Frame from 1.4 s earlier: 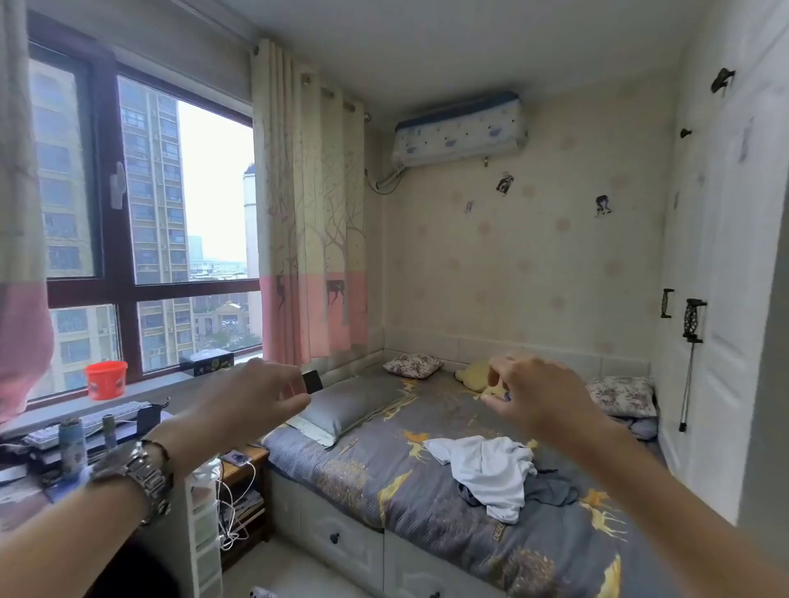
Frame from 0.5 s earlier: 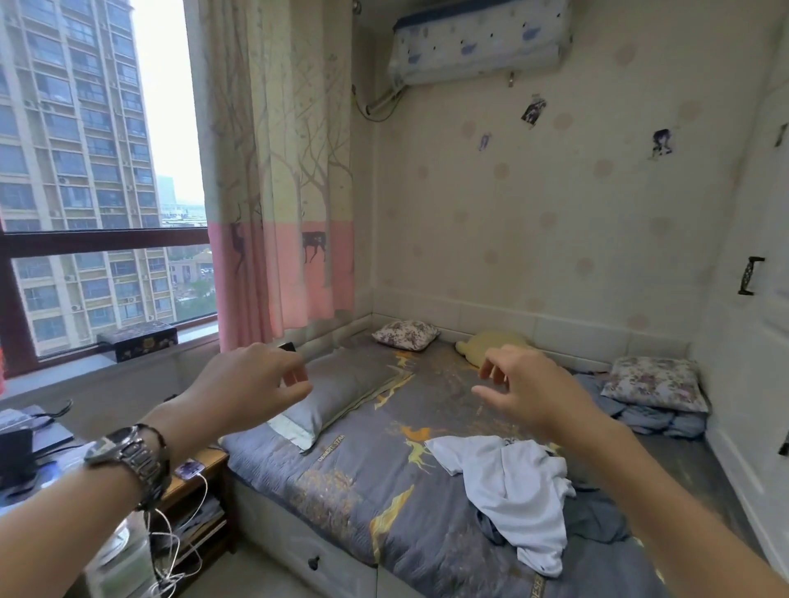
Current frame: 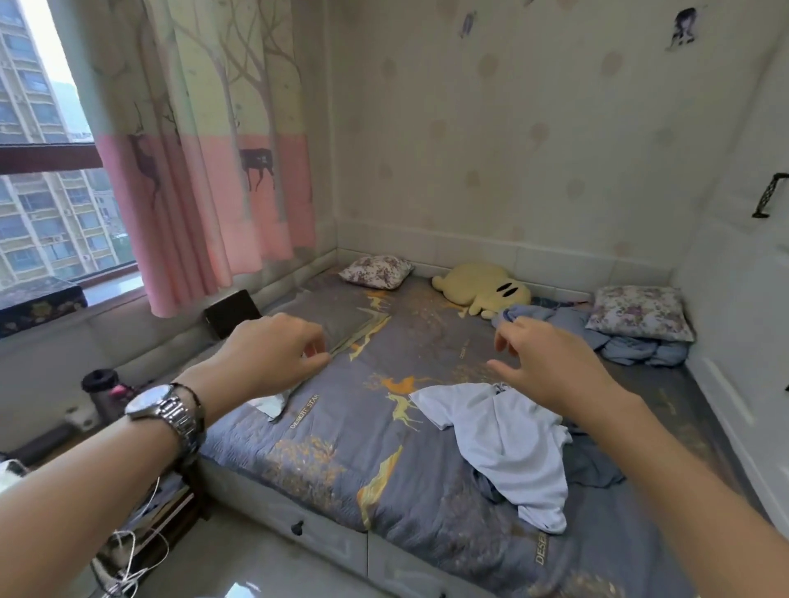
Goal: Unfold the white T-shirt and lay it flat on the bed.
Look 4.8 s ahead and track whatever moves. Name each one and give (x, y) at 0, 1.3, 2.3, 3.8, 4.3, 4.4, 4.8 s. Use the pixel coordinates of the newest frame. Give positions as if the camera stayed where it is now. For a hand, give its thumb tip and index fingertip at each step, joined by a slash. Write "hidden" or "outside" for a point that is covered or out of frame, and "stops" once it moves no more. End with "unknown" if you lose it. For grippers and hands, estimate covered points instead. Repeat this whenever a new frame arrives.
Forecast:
white printed T-shirt: (505, 441) (505, 441) (499, 453) (495, 455) (504, 471) (501, 470) (494, 452)
left hand: (335, 345)/(328, 344) (458, 347)/(456, 351) (489, 391)/(488, 385) (478, 396)/(478, 395) (502, 414)/(491, 408) (497, 411)/(491, 405) (465, 401)/(462, 399)
right hand: (482, 350)/(494, 338) (543, 372)/(550, 371) (513, 395)/(515, 385) (503, 410)/(510, 394) (510, 428)/(511, 426) (508, 431)/(509, 428) (483, 435)/(482, 432)

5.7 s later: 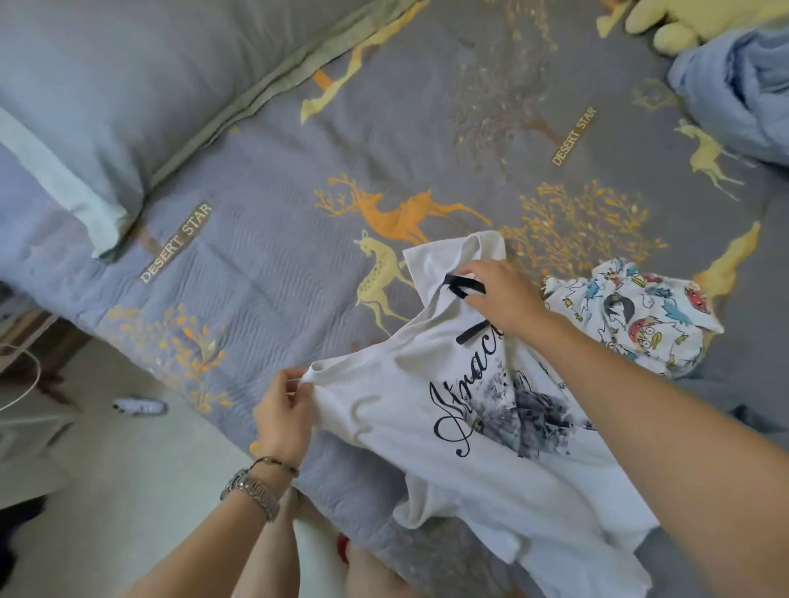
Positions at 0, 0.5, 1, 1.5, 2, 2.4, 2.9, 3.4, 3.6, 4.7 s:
white printed T-shirt: (493, 425) (496, 416) (503, 407) (501, 400) (503, 406) (504, 410) (529, 392) hidden hidden hidden
left hand: (306, 384)/(310, 375) (312, 367)/(316, 359) (311, 362)/(316, 354) (316, 364)/(318, 357) (321, 385)/(319, 395) (309, 332)/(316, 344) (127, 9)/(149, 34) unknown
right hand: (468, 294)/(457, 275) (486, 292)/(500, 301) (435, 218)/(427, 215) (464, 245)/(445, 226) (468, 248)/(471, 228) (505, 205)/(510, 211) outside unknown

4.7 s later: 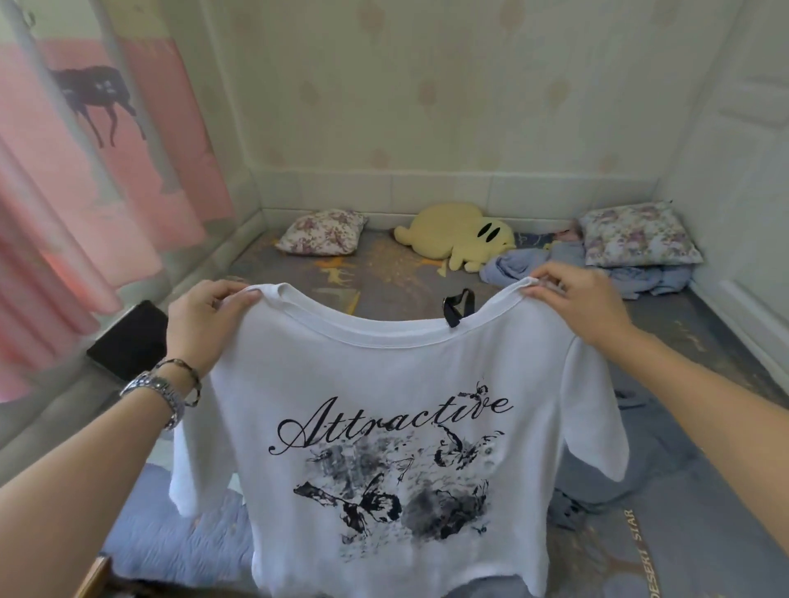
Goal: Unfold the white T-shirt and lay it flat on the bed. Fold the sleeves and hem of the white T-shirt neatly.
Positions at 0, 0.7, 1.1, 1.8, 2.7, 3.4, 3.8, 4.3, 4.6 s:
white printed T-shirt: (394, 462) (388, 405) (394, 420) (402, 425) (411, 406) (416, 408) (426, 397) stops
left hand: (258, 289)/(258, 291) (340, 320)/(338, 322) (357, 345)/(353, 348) (414, 345)/(413, 350) (438, 343)/(437, 343) (430, 359)/(422, 350) (475, 349)/(479, 344) (472, 351)/(469, 349) (470, 348)/(466, 348)
right hand: (523, 291)/(528, 285) (467, 332)/(468, 331) (462, 353)/(463, 352) (466, 362)/(475, 361) (473, 361)/(481, 362) (476, 365)/(493, 368) (489, 357)/(490, 361) (486, 366)/(497, 365) (504, 365)/(510, 365)

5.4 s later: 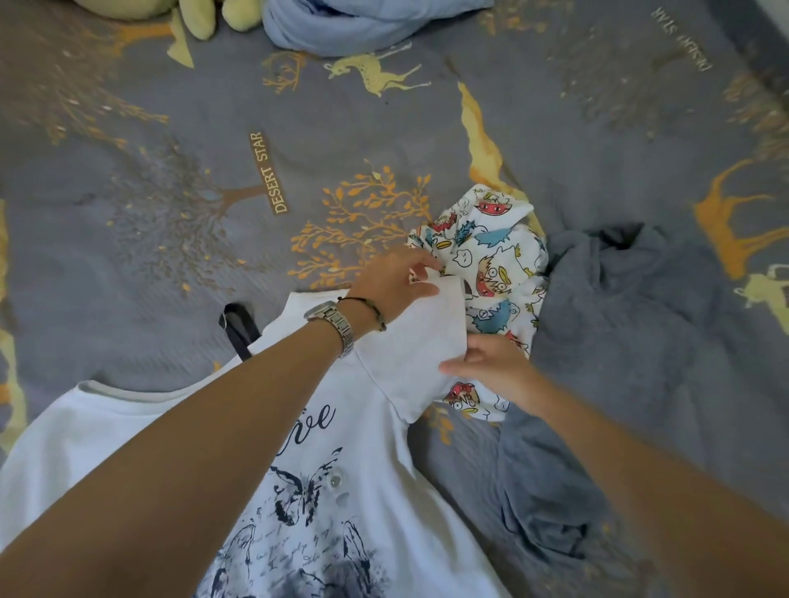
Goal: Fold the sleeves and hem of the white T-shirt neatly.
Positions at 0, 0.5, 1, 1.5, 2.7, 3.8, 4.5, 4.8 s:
white printed T-shirt: (296, 493) (311, 506) (293, 543) (277, 578) outside outside outside outside
left hand: (435, 287)/(438, 268) (471, 287)/(454, 279) (412, 286)/(409, 281) (269, 399)/(278, 387) outside outside outside outside
right hand: (441, 366)/(437, 351) (441, 359)/(444, 354) (458, 390)/(454, 374) (379, 458)/(358, 450) (32, 462)/(24, 451) (26, 538)/(14, 453) (14, 561)/(22, 453) outside/(38, 449)

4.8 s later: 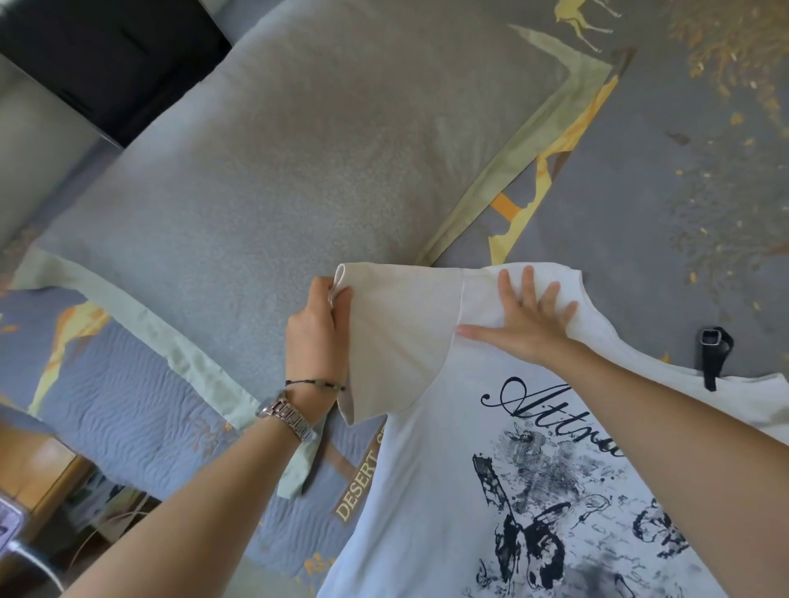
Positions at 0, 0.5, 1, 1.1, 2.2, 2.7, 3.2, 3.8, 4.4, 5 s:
white printed T-shirt: (555, 481) (553, 501) (565, 532) (569, 530) (589, 523) (591, 519) (581, 511) (560, 482) (607, 452) (620, 413)
left hand: (342, 289)/(339, 287) (375, 313)/(370, 302) (382, 418)/(382, 412) (407, 435)/(412, 430) (512, 371)/(497, 325) (490, 417)/(490, 309) (498, 282)/(471, 273) (493, 271)/(487, 262) (530, 196)/(519, 196) (560, 171)/(545, 166)
right hand: (457, 327)/(502, 275) (366, 282)/(376, 306) (472, 318)/(461, 308) (500, 334)/(485, 315) (536, 378)/(548, 319) (529, 394)/(547, 323) outside (776, 416)/(774, 408) outside outside

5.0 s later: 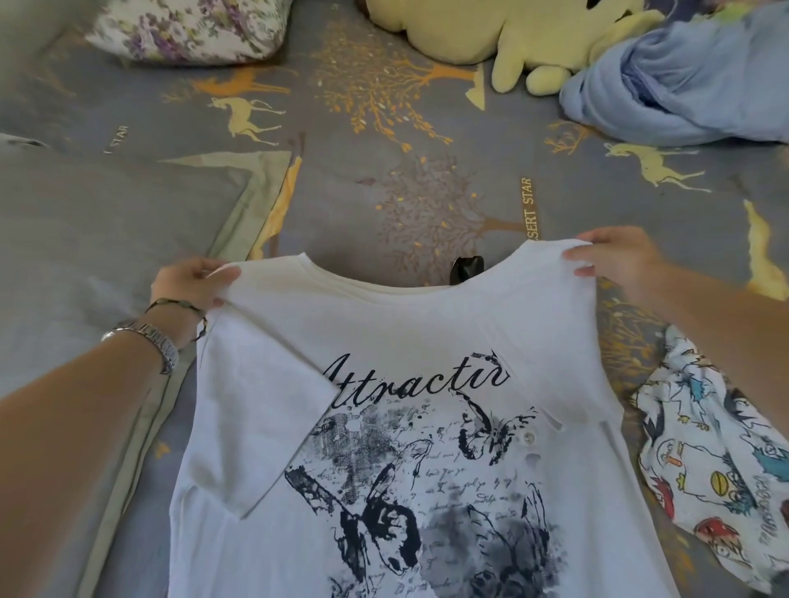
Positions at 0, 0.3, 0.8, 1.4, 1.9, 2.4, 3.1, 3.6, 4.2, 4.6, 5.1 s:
white printed T-shirt: (407, 456) (414, 478) outside outside outside outside outside outside (420, 448) (424, 471) outside
left hand: (236, 265)/(230, 265) (214, 279)/(213, 275) (150, 494)/(145, 492) outside/(229, 591) outside outside (244, 459)/(249, 420) (232, 454)/(220, 430) (217, 302)/(242, 290) (185, 338)/(218, 314) (116, 567)/(141, 576)
right hand: (562, 255)/(568, 241) (597, 258)/(598, 254) (683, 451)/(677, 437) (617, 563)/(603, 542) outside/(627, 591) outside/(632, 595) (559, 431)/(550, 399) (583, 427)/(581, 397) (569, 282)/(541, 268) (617, 317)/(587, 288) (725, 507)/(696, 514)

